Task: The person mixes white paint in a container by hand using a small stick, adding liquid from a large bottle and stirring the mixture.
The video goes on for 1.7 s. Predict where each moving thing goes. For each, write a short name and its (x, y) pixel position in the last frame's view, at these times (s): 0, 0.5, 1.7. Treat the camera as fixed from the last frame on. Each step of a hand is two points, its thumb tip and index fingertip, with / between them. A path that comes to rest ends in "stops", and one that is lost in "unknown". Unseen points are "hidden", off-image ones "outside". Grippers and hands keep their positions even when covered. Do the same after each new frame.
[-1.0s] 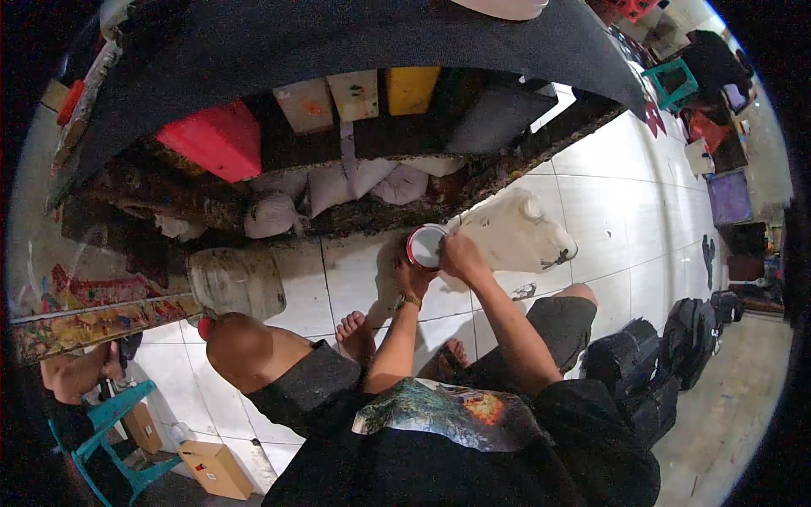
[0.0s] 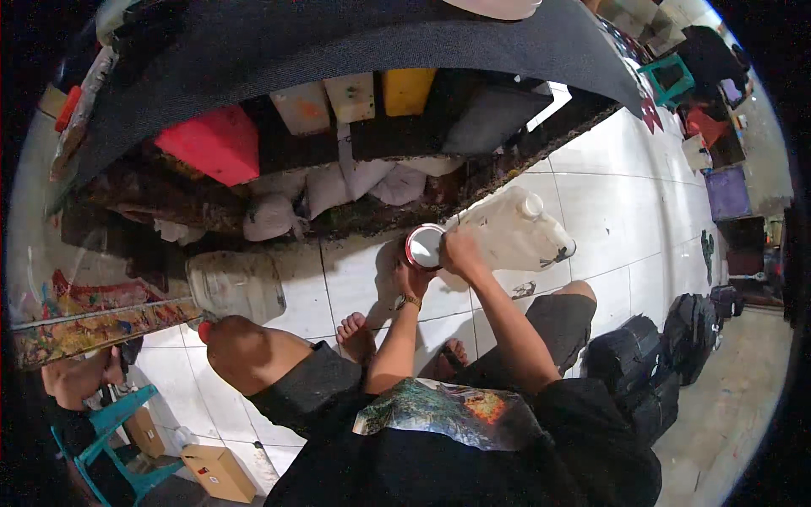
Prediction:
red cup of white paint: (424, 246) (422, 244) (399, 250)
left hand: (439, 266)/(416, 243) (438, 264)/(407, 235) (421, 265)/(389, 240)
right hand: (443, 247)/(447, 245) (463, 236)/(468, 239) (531, 230)/(552, 229)

